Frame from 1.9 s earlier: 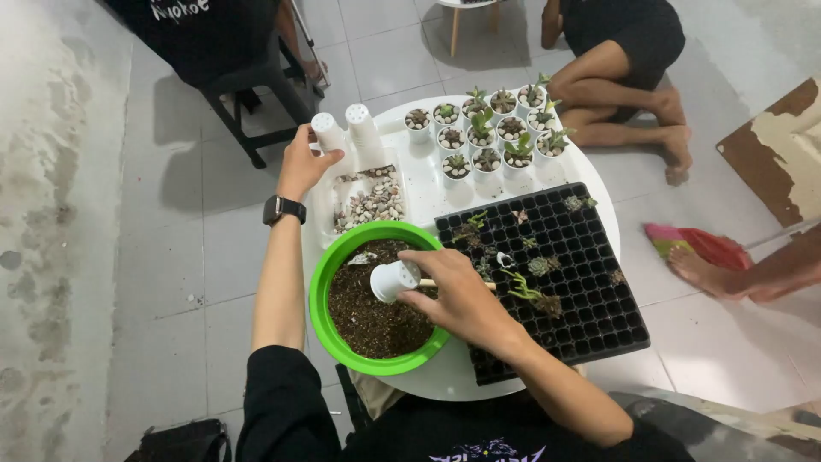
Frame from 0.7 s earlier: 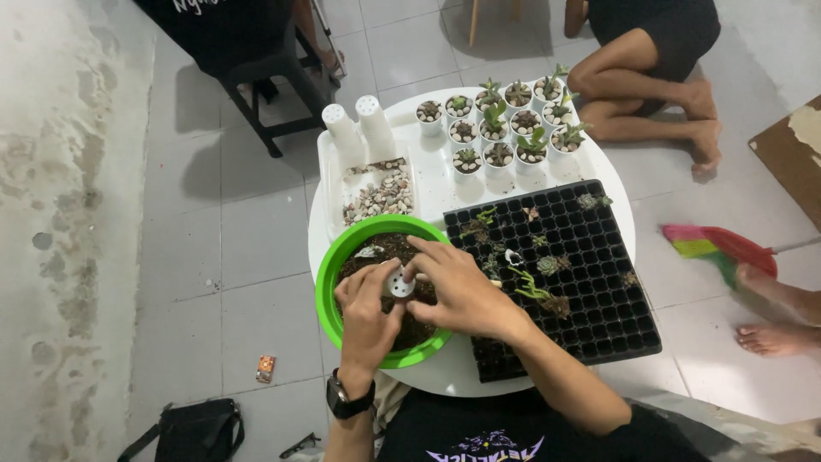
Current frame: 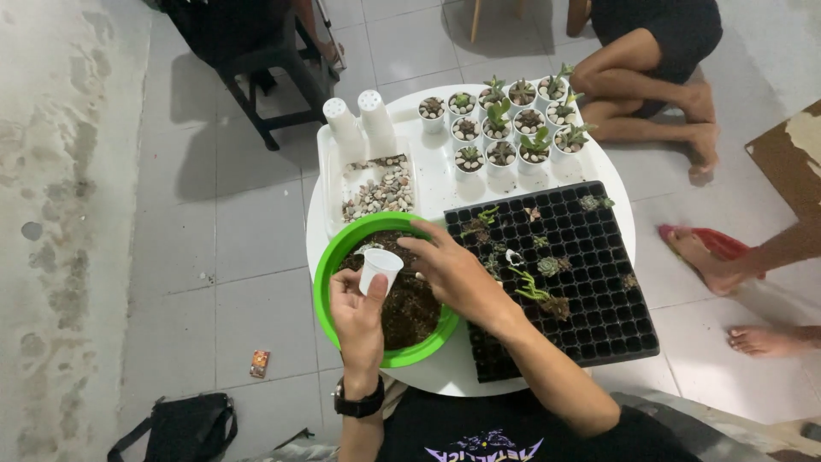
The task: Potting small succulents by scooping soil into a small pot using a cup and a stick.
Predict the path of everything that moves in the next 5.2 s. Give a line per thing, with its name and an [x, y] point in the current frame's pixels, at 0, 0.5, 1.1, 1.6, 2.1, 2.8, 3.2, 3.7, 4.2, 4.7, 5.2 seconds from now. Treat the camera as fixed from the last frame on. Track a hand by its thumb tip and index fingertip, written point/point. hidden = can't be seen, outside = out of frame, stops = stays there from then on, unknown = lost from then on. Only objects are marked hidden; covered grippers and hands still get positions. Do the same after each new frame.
small white plastic pot: [380, 271] [365, 269] [341, 263] [317, 281] [280, 273] [324, 269] [330, 270] [325, 268] [322, 267] [336, 270] [335, 269]
mini shovel with wooden handle: [433, 275] [433, 275] [433, 275] [433, 275] [424, 274] [419, 260] [424, 252] [382, 282] [384, 309] [428, 263] [414, 280]
left hand: [379, 278]/[357, 281] [343, 273]/[378, 248] [311, 263]/[355, 239] [289, 283]/[333, 263] [248, 290]/[284, 259] [341, 269]/[293, 263] [347, 279]/[309, 258] [344, 275]/[304, 257] [339, 272]/[296, 255] [352, 280]/[319, 255] [350, 281]/[320, 253]
right hand: [410, 263]/[392, 238] [388, 258]/[389, 219] [368, 338]/[357, 283] [369, 320]/[374, 266] [425, 278]/[427, 272] [441, 260]/[448, 256] [452, 255]/[453, 247] [410, 294]/[410, 292] [411, 321]/[409, 315] [458, 268]/[458, 262] [437, 279]/[444, 278]

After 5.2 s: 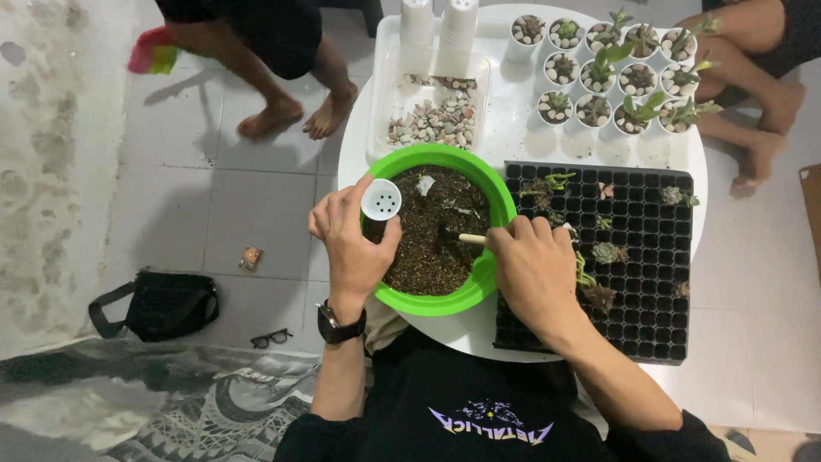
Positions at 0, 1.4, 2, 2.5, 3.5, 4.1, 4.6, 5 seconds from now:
small white plastic pot: [380, 200] [398, 209] stops
mini shovel with wooden handle: [475, 239] [471, 217] [494, 221] [476, 235] [493, 239] [465, 198] [493, 225] [474, 224]
left hand: [396, 219]/[371, 179] [408, 231]/[390, 187] [372, 222]/[387, 183] [422, 232]/[391, 184] [379, 212]/[386, 182] [386, 226]/[371, 173] [377, 215]/[372, 175] [369, 233]/[379, 189]
right hand: [490, 241]/[497, 241] [501, 219]/[500, 222] [522, 220]/[519, 224] [492, 240]/[491, 240] [518, 235]/[516, 238] [496, 192]/[489, 199] [520, 233]/[529, 234] [501, 237]/[498, 232]

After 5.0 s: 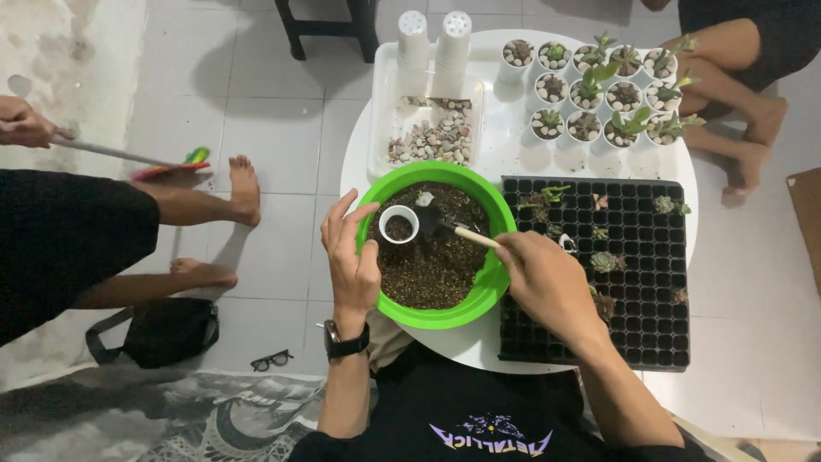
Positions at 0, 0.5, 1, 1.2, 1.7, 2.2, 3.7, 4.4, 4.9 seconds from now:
mini shovel with wooden handle: [472, 236] [486, 231] [458, 268] [458, 269] [454, 276] [483, 260] [472, 230] [474, 225] [499, 260]
left hand: [370, 249]/[380, 205] [377, 239]/[381, 207] [364, 225]/[380, 205] [363, 225]/[382, 206] [361, 224]/[383, 204] [362, 223]/[383, 203] [369, 233]/[376, 199] [371, 234]/[379, 199] [373, 225]/[379, 205]
right hand: [498, 248]/[495, 244] [514, 246]/[513, 235] [476, 273]/[480, 269] [475, 272]/[479, 271] [475, 276]/[475, 275] [512, 264]/[509, 258] [509, 244]/[499, 234] [512, 237]/[502, 230] [526, 265]/[524, 257]

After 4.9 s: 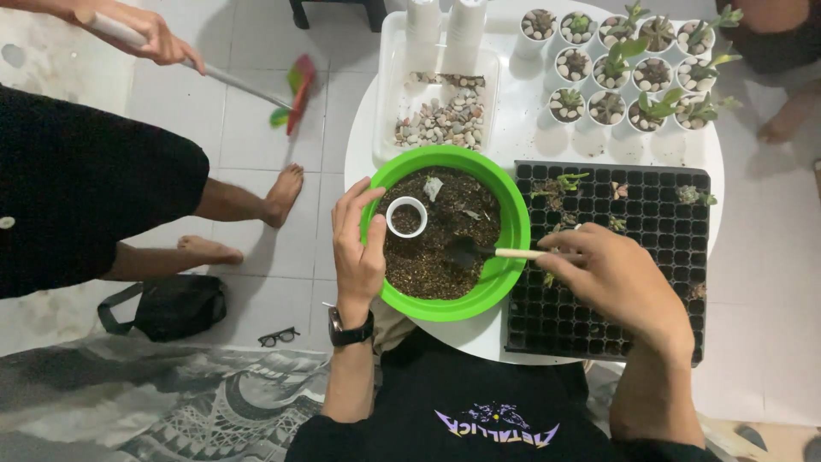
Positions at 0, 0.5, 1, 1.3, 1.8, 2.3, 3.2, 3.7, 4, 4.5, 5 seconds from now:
mini shovel with wooden handle: [511, 253] [468, 283] [468, 275] [493, 258] [474, 227] [504, 218] [478, 236] [472, 237] [476, 234] [479, 225] [486, 225]
left hand: [378, 215]/[384, 194] [370, 212]/[384, 189] [364, 214]/[384, 189] [361, 216]/[380, 189] [359, 216]/[372, 184] [366, 214]/[378, 187] [323, 129]/[327, 127] [289, 129]/[290, 135] [298, 158]/[310, 99] [421, 243]/[370, 189] [432, 239]/[388, 196]
right hand: [539, 259]/[537, 250] [492, 293]/[492, 286] [495, 277]/[492, 275] [526, 262]/[521, 256] [503, 231]/[503, 227] [543, 234]/[536, 225] [518, 258]/[506, 249] [513, 257]/[501, 248] [518, 254]/[505, 244] [518, 250]/[504, 238] [530, 250]/[514, 240]

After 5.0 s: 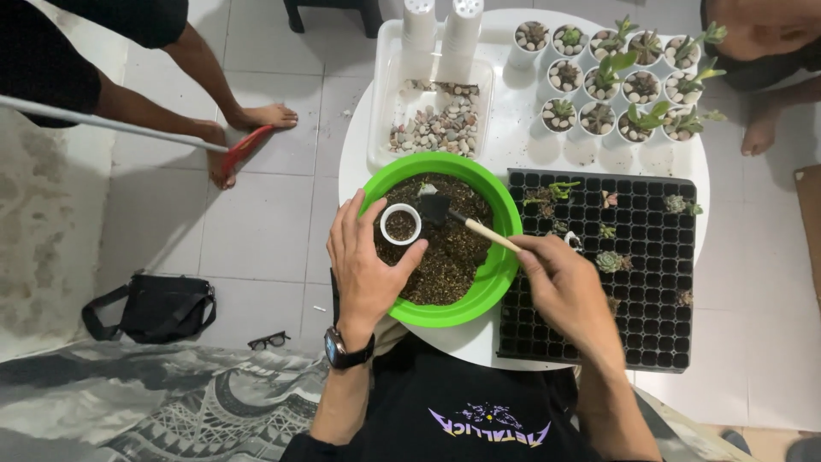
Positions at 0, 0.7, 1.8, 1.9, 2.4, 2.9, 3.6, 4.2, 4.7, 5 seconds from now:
mini shovel with wooden handle: [481, 230] [495, 258] [512, 244] [503, 241] [469, 233] [479, 223] [472, 233] [482, 232] [489, 222] [477, 237]
left hand: [427, 244]/[383, 200] [377, 230]/[378, 202] [372, 233]/[381, 207] [371, 235]/[380, 206] [371, 232]/[380, 204] [373, 229]/[381, 202] [377, 229]/[384, 206] [384, 227]/[385, 208] [429, 248]/[381, 203] [425, 242]/[386, 207]
right hand: [524, 256]/[508, 245] [524, 264]/[530, 256] [545, 255]/[549, 248] [538, 252]/[543, 242] [495, 243]/[506, 239] [514, 239]/[517, 235] [520, 255]/[507, 239] [529, 253]/[515, 237] [540, 254]/[524, 236] [527, 256]/[509, 237]

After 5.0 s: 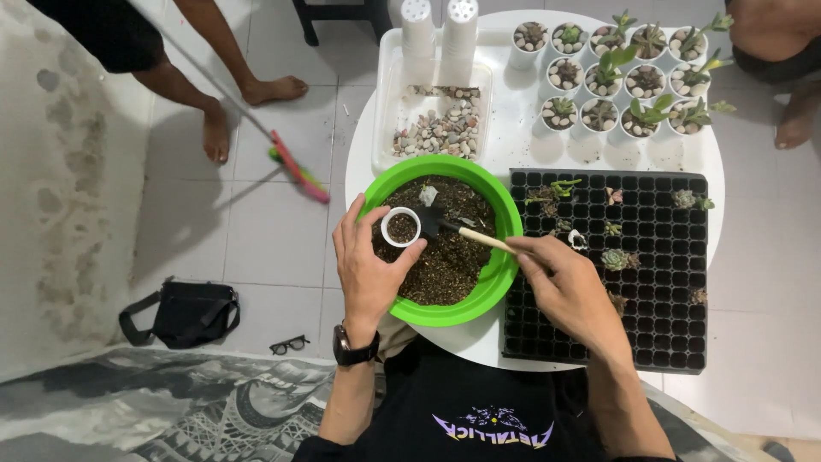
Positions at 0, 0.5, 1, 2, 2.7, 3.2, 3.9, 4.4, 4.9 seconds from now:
mini shovel with wooden handle: [475, 236] [482, 223] [475, 231] [471, 233] [508, 236] [502, 249] [469, 262] [496, 240] [454, 231]
left hand: [424, 242]/[386, 209] [424, 244]/[391, 210] [428, 241]/[385, 215] [407, 252]/[396, 209] [421, 245]/[383, 205] [393, 235]/[385, 209] [392, 236]/[379, 205] [422, 257]/[375, 206] [422, 245]/[380, 224]
right hand: [524, 254]/[506, 235] [529, 255]/[510, 237] [528, 262]/[506, 245] [526, 262]/[502, 242] [571, 252]/[545, 237] [531, 255]/[532, 248] [496, 262]/[496, 264] [533, 247]/[533, 241] [480, 239]/[487, 231]

